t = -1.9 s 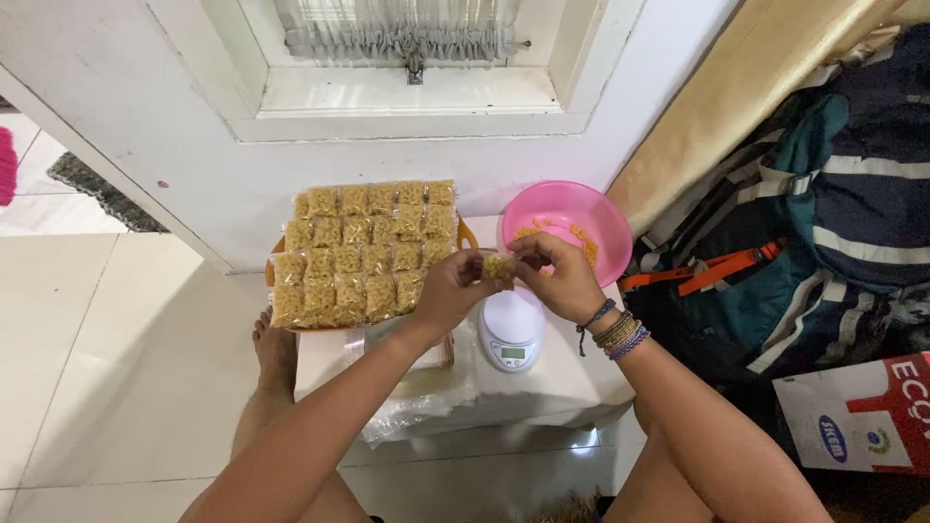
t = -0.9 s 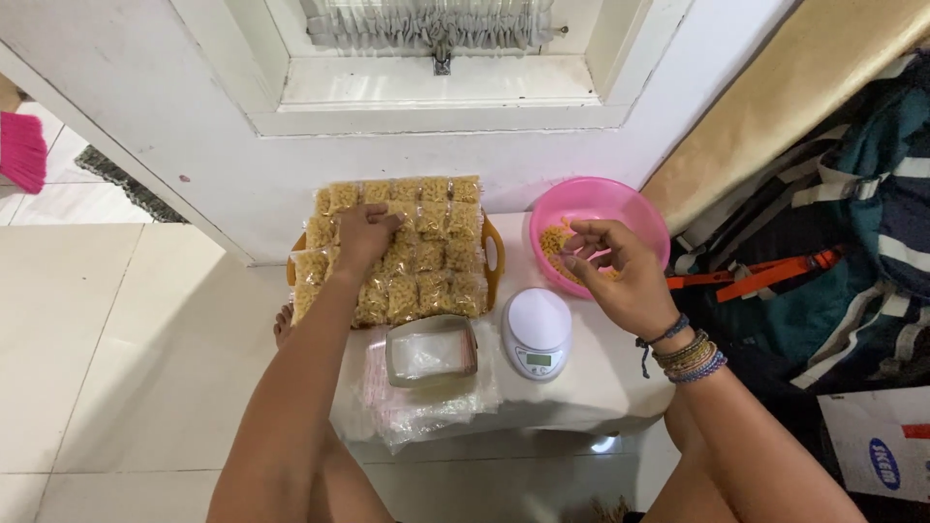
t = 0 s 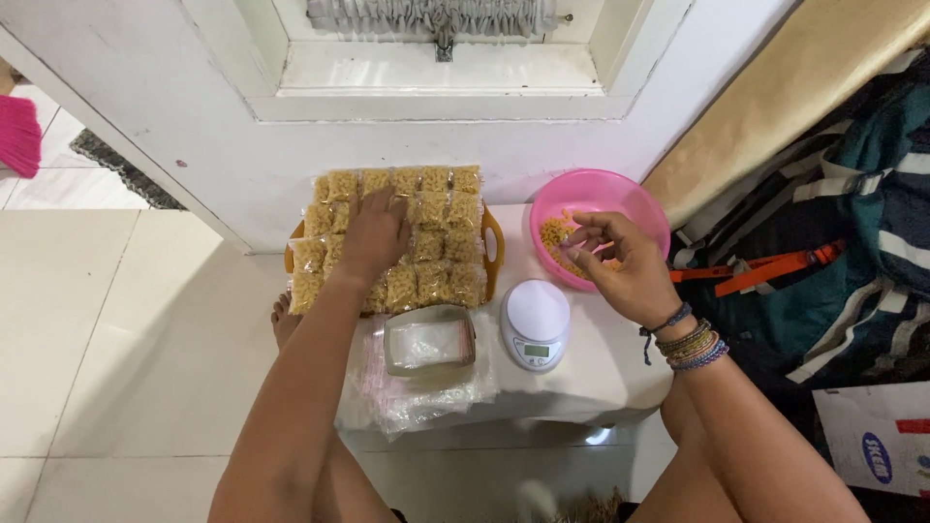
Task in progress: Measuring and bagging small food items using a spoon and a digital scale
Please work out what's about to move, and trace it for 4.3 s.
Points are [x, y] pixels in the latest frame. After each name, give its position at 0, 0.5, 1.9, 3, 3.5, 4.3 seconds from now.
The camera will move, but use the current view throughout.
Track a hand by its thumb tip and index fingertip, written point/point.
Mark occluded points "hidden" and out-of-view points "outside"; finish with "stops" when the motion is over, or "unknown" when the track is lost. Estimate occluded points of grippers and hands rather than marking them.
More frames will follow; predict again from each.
left hand: [405, 222]/[403, 205] [450, 336]/[445, 321] [501, 303]/[499, 300] [500, 275]/[498, 259] [498, 282]/[495, 278] [500, 280]/[492, 273]
right hand: [569, 254]/[576, 219] [591, 243]/[597, 214] [520, 301]/[514, 287] [512, 286]/[513, 277] [517, 295]/[514, 287] [511, 304]/[507, 297]

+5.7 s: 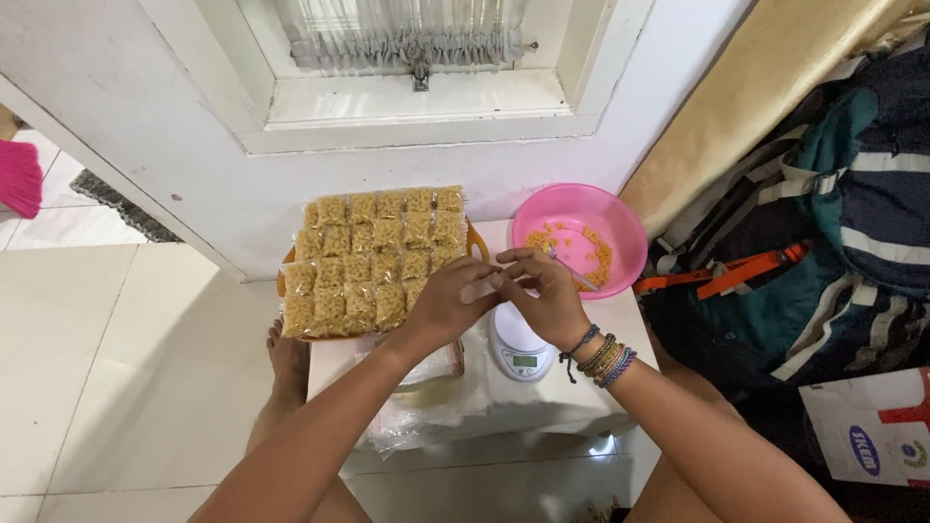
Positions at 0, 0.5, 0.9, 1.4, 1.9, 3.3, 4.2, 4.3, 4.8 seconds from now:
small clear zip bag: [485, 285] [488, 289] [498, 301] [498, 305] [484, 286] [488, 285] stops
metal spoon: [573, 270] [573, 270] [573, 270] [573, 270] [573, 270] [558, 255] [531, 272] [528, 273] [605, 232]
left hand: [503, 294]/[503, 275] [510, 307]/[508, 280] [508, 326]/[509, 279] [508, 327]/[508, 285] [495, 304]/[490, 277] [498, 300]/[489, 274] stops
right hand: [498, 282]/[494, 279] [495, 326]/[494, 308] [514, 319]/[506, 317] [516, 318]/[514, 320] [549, 271]/[542, 246] [583, 255]/[590, 257] [564, 267]/[576, 267] [558, 268]/[569, 266] [636, 237]/[638, 229]

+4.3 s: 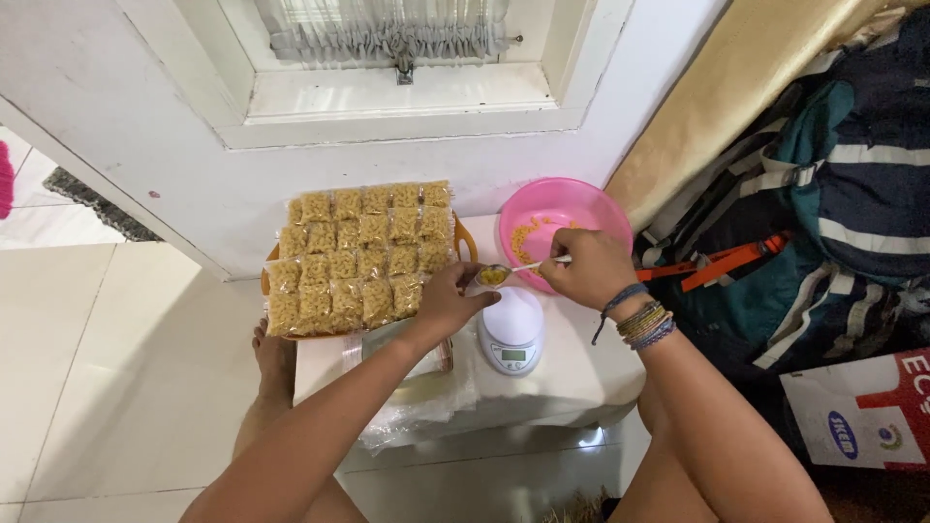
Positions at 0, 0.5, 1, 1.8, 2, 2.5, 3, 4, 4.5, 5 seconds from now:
metal spoon: [520, 269] [594, 227] [587, 271] [562, 251] [547, 258] [518, 264] [604, 227] [559, 251] [521, 269] [598, 240]
right hand: [548, 264]/[559, 262] [624, 232]/[626, 224] [609, 259]/[612, 257] [597, 241]/[603, 246] [581, 246]/[587, 249] [556, 260]/[559, 254] [627, 236]/[632, 229] [594, 245]/[596, 247] [546, 269]/[552, 261] [625, 245]/[629, 239]

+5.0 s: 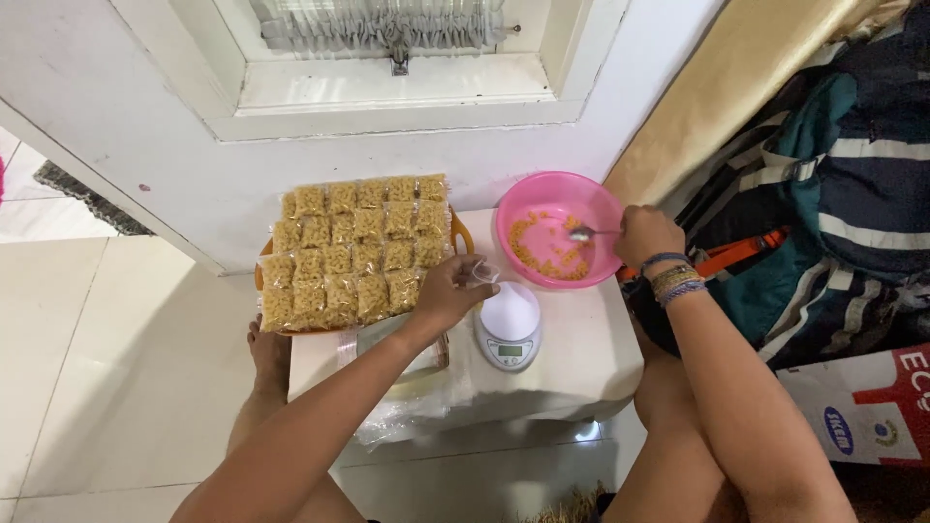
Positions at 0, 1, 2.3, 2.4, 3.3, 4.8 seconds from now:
metal spoon: [596, 232] [555, 246] [561, 262] [556, 266] [518, 252] [549, 244]
right hand: [622, 238]/[626, 232] [589, 240]/[592, 243] [584, 263]/[586, 257] [578, 259]/[580, 258] [554, 250]/[555, 246] [583, 241]/[588, 241]

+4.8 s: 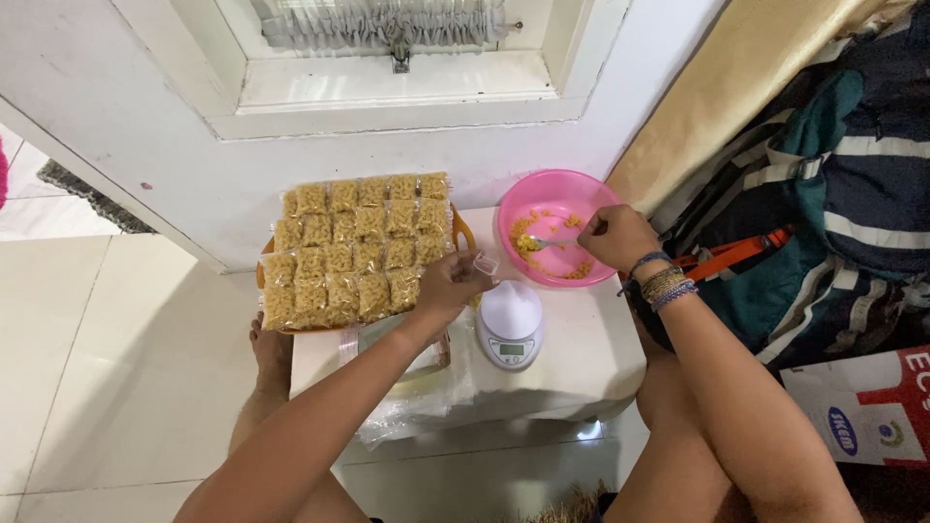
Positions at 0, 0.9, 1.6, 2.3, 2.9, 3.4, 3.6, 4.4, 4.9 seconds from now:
metal spoon: [552, 243] [517, 257] [556, 224] [548, 258] [552, 242] [525, 254] [521, 237] [585, 254] [549, 255]
left hand: [499, 282]/[482, 255] [501, 278]/[484, 261] [484, 255]/[487, 245] [492, 267]/[481, 253] [497, 277]/[486, 258] [503, 280]/[495, 263] [504, 285]/[500, 262] [491, 290]/[485, 252] [493, 285]/[487, 253]
right hand: [586, 239]/[591, 240] [543, 254]/[549, 252] [592, 230]/[591, 224] [577, 254]/[576, 254] [589, 239]/[592, 242] [555, 251]/[558, 246] [560, 241]/[559, 231] [611, 261]/[609, 254] [587, 273]/[586, 272]

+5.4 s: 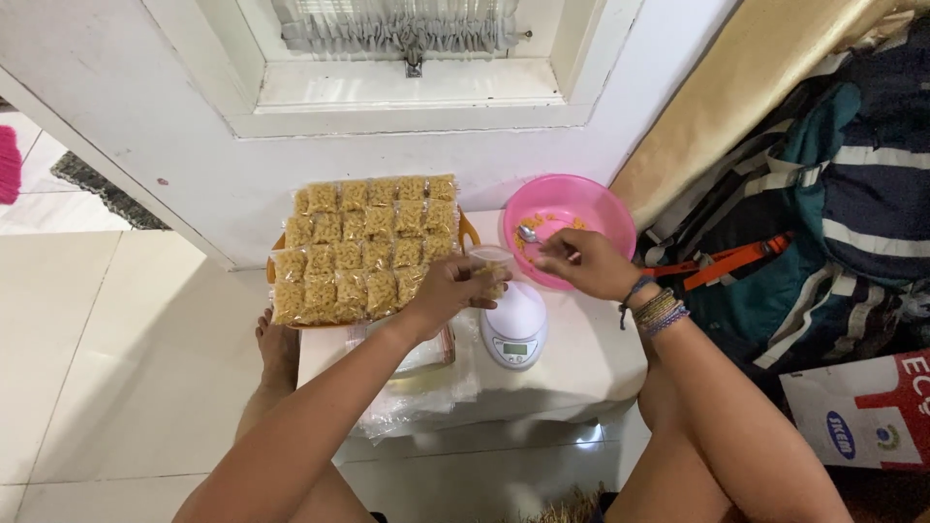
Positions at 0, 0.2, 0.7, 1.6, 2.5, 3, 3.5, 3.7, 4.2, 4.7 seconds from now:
small clear zip bag: [490, 276] [496, 279] [499, 281] [501, 272] [500, 274] [497, 280] [498, 282] [500, 287] [503, 289] [493, 275]
left hand: [499, 276]/[500, 268] [509, 285]/[506, 277] [508, 282]/[509, 275] [515, 300]/[509, 282] [510, 283]/[508, 271] [506, 271]/[507, 274] [508, 277]/[511, 273] [502, 281]/[513, 275] [512, 285]/[520, 292] [497, 261]/[509, 269]
right hand: [543, 263]/[545, 250] [522, 275]/[517, 260] [515, 269]/[513, 260] [523, 263]/[521, 257] [521, 262]/[521, 257] [518, 261]/[517, 255] [511, 264]/[513, 258] [506, 267]/[503, 259] [497, 268]/[497, 264] [502, 258]/[506, 235]

